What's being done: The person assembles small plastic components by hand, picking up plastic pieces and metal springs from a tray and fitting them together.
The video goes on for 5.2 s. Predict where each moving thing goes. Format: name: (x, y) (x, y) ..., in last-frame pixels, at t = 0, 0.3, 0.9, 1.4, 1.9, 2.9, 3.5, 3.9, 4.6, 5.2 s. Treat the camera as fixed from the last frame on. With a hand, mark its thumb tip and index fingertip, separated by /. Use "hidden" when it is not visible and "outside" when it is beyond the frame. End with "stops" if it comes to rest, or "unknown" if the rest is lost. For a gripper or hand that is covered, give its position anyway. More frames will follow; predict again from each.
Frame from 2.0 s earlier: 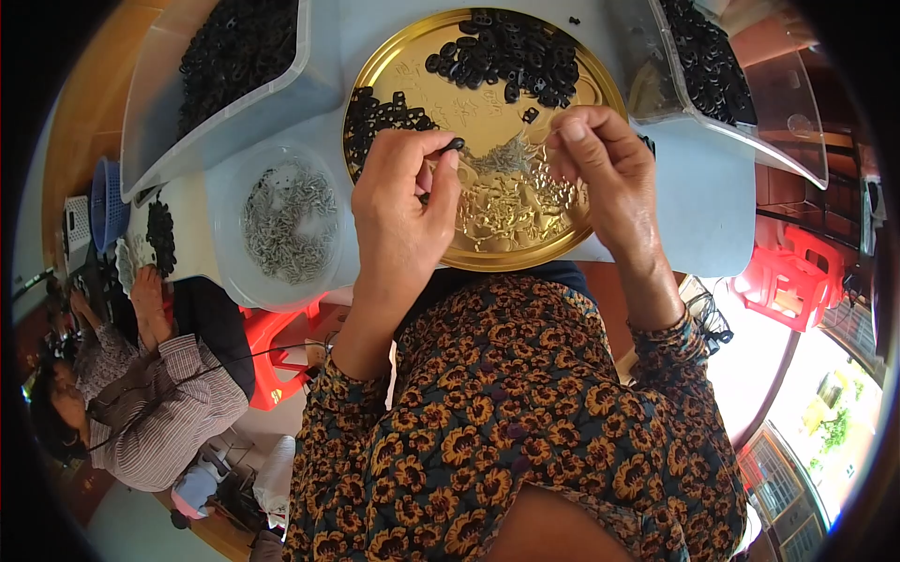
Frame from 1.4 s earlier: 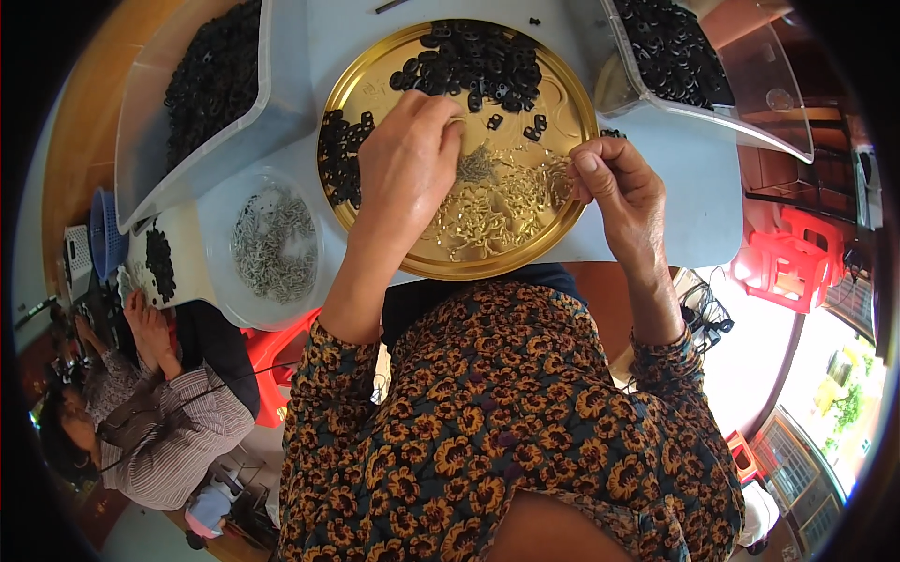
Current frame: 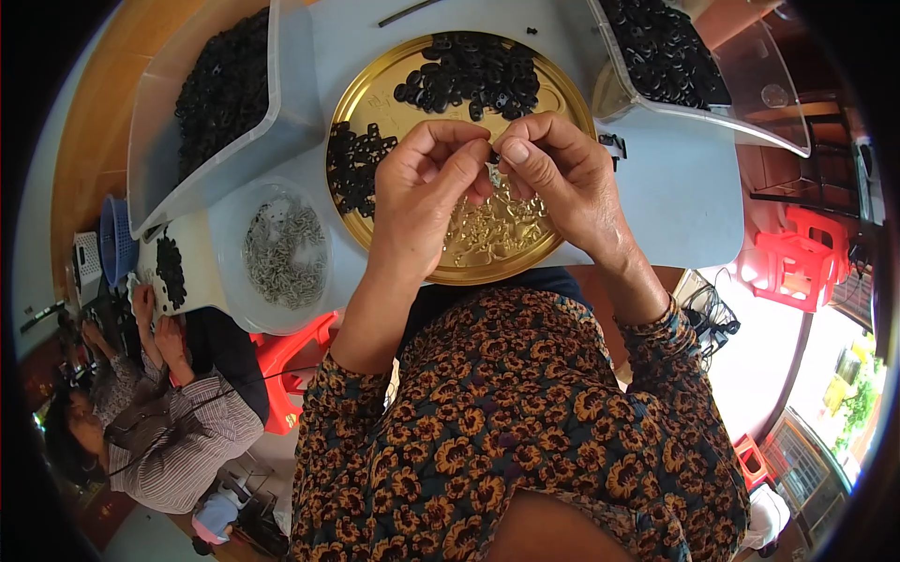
small black plastic insert: hidden hidden (412, 175) (413, 163) (428, 165) (443, 171) (454, 171) stops
tiny metal spring: hidden hidden hidden hidden (476, 179) (457, 170) hidden hidden hidden (461, 166)
left hand: (482, 144)/(486, 136) (479, 169)/(483, 158) (422, 190)/(427, 119) (409, 175)/(425, 124) (415, 170)/(425, 144) (439, 177)/(441, 162) (450, 178)/(446, 164) stops
right hand: (511, 147)/(502, 151) (490, 160)/(488, 158) (510, 162)/(508, 166) (503, 169)/(501, 170) (491, 177)/(487, 175) (461, 153)/(464, 159) (463, 152)/(468, 157) (465, 156)/(469, 160) (459, 158)/(465, 161) (469, 144)/(462, 162)

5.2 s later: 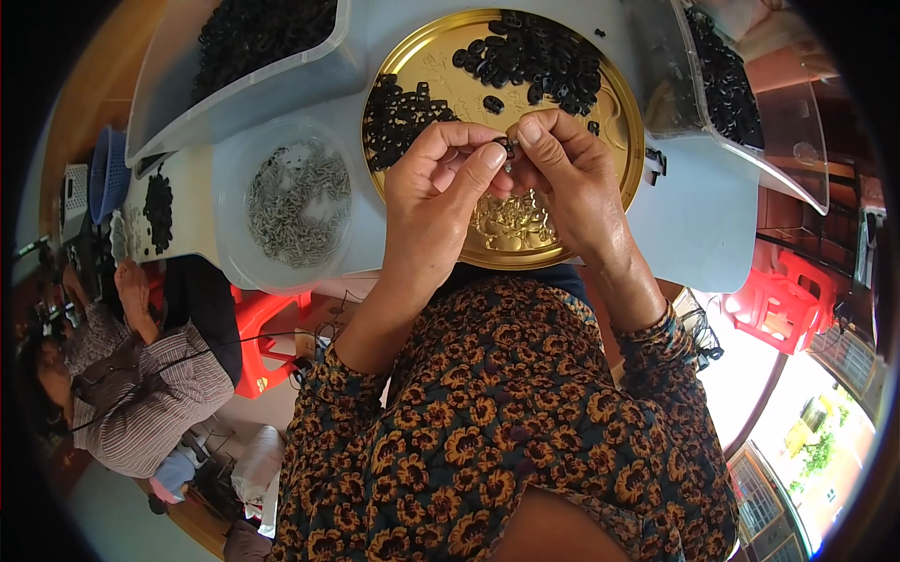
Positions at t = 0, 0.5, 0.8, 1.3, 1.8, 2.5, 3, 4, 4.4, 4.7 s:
small black plastic insert: (505, 145) (509, 146) (510, 144) (508, 146) (502, 144) (509, 153) (504, 156) (453, 147) (444, 140) (444, 142)
tiny metal spring: (512, 142) hidden hidden hidden (519, 146) (521, 153) (510, 158) (460, 149) (454, 142) (456, 139)
left hand: (498, 151)/(497, 137) (501, 153)/(500, 138) (502, 150)/(501, 135) (503, 151)/(499, 138) (496, 147)/(498, 141) (504, 152)/(505, 149) (501, 157)/(500, 147) (443, 151)/(450, 139) (431, 143)/(442, 127) (432, 144)/(441, 128)
right hand: (527, 122)/(512, 138) (526, 128)/(518, 137) (529, 128)/(520, 138) (518, 134)/(520, 139) (537, 136)/(529, 140) (535, 161)/(540, 150) (519, 161)/(524, 152) (494, 107)/(504, 96) (504, 118)/(488, 109) (512, 129)/(494, 110)

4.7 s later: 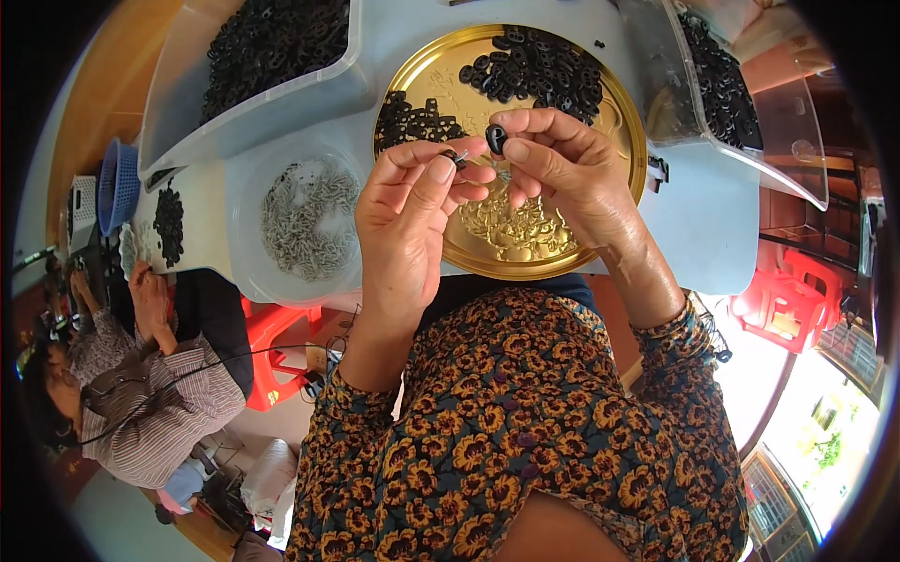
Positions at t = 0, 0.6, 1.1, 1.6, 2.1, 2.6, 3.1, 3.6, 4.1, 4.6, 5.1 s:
small black plastic insert: (451, 159) (475, 153) (476, 152) (479, 153) hidden hidden hidden hidden hidden hidden hidden
black oval plastic shell: (496, 138) (498, 140) (489, 144) (483, 147) (483, 174) (472, 189) (630, 123) hidden hidden hidden hidden
left hand: (441, 161)/(448, 145) (469, 159)/(466, 144) (472, 155)/(466, 144) (471, 161)/(467, 146) (475, 180)/(497, 148) (470, 197)/(493, 173) (481, 197)/(469, 131) (446, 158)/(458, 138) (452, 167)/(464, 150) (459, 170)/(473, 155) (466, 170)/(477, 155)
right hand: (515, 145)/(498, 127) (519, 150)/(503, 125) (509, 154)/(498, 126) (499, 157)/(494, 136) (507, 171)/(495, 110) (495, 195)/(486, 122) (646, 139)/(647, 82) (605, 153)/(602, 137) (603, 133)/(603, 124) (608, 137)/(606, 131) (603, 145)/(607, 136)

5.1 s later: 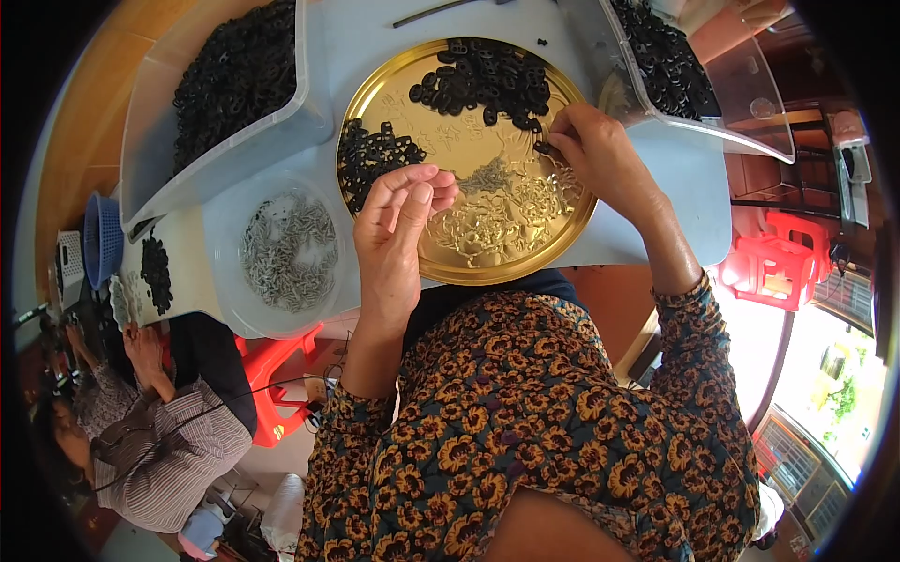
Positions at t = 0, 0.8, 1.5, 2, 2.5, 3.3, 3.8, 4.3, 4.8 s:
small black plastic insert: (543, 148) (470, 203) (402, 234) (429, 221) (436, 218) (434, 216) (439, 214) stops
left hand: (424, 185)/(433, 169) (475, 214)/(474, 195) (401, 237)/(403, 225) (426, 227)/(429, 218) (430, 224)/(432, 216) (430, 222)/(430, 215) (433, 222)/(435, 212) stops
right hand: (558, 140)/(562, 130) (497, 206)/(489, 168) (499, 153)/(504, 142) (538, 187)/(540, 180) (532, 182)/(530, 173) (536, 181)/(533, 175) (538, 177)/(543, 174) (528, 200)/(525, 188) (532, 199)/(536, 191)

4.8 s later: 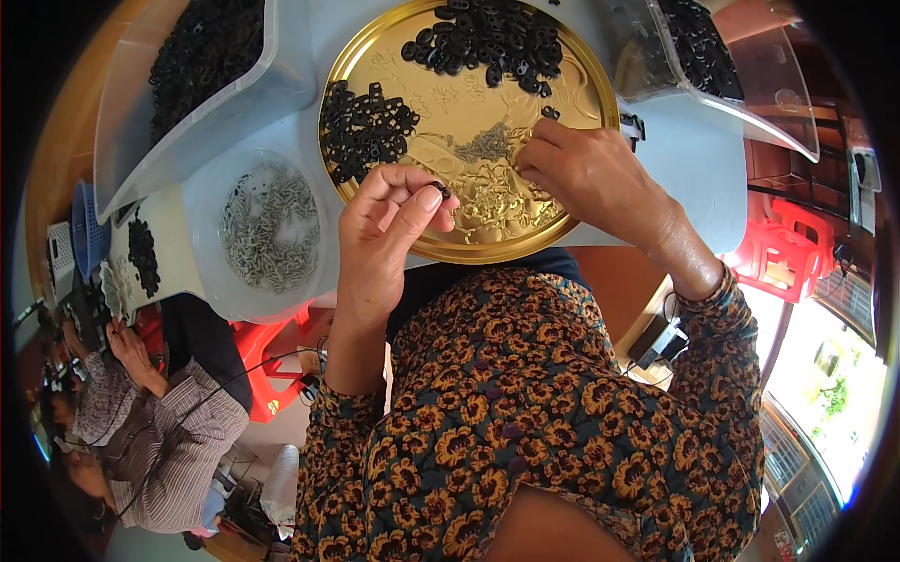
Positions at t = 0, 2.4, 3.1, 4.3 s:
right hand: (540, 171)/(544, 162) (552, 137)/(549, 128) (537, 153)/(537, 145) (552, 157)/(554, 156)

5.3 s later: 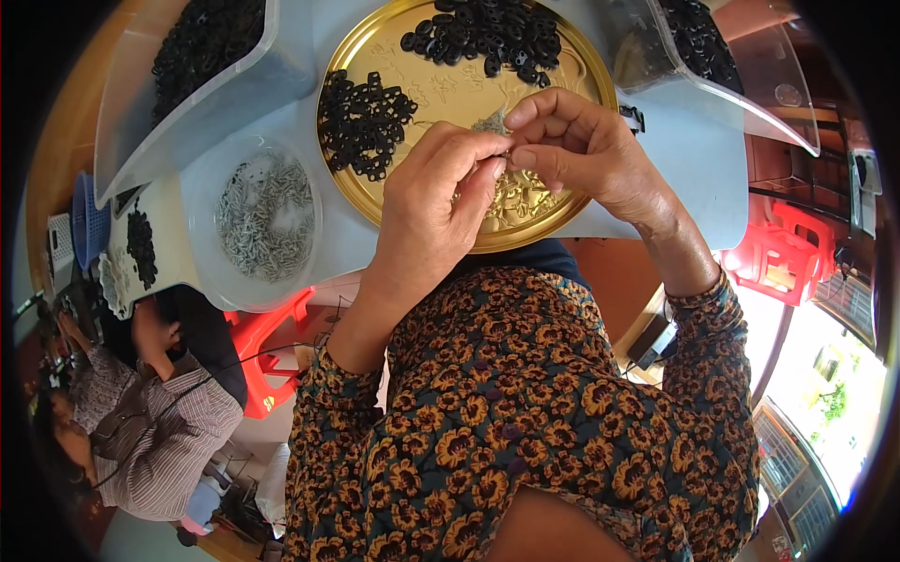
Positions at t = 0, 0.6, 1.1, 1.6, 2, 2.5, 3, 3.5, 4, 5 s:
small black plastic insert: (502, 157) hidden hidden (473, 172) (449, 141) (442, 134) (425, 134) (431, 143) (425, 144) (438, 156)
tiny metal spring: (508, 155) hidden hidden hidden (467, 137) (453, 128) (450, 122) (447, 115) (440, 135) (451, 148)
left hand: (496, 162)/(507, 142) (484, 167)/(478, 161) (477, 168)/(475, 155) (451, 162)/(465, 152) (440, 152)/(444, 128) (439, 151)/(443, 136) (422, 143)/(422, 125) (427, 152)/(422, 130) (428, 158)/(423, 129) (433, 168)/(429, 149)
right hand: (526, 154)/(510, 125) (517, 153)/(508, 97) (498, 155)/(488, 125) (483, 151)/(478, 133) (480, 136)/(476, 136) (458, 114)/(454, 123) (444, 122)/(440, 128) (464, 99)/(454, 107) (461, 127)/(452, 132) (461, 141)/(463, 135)

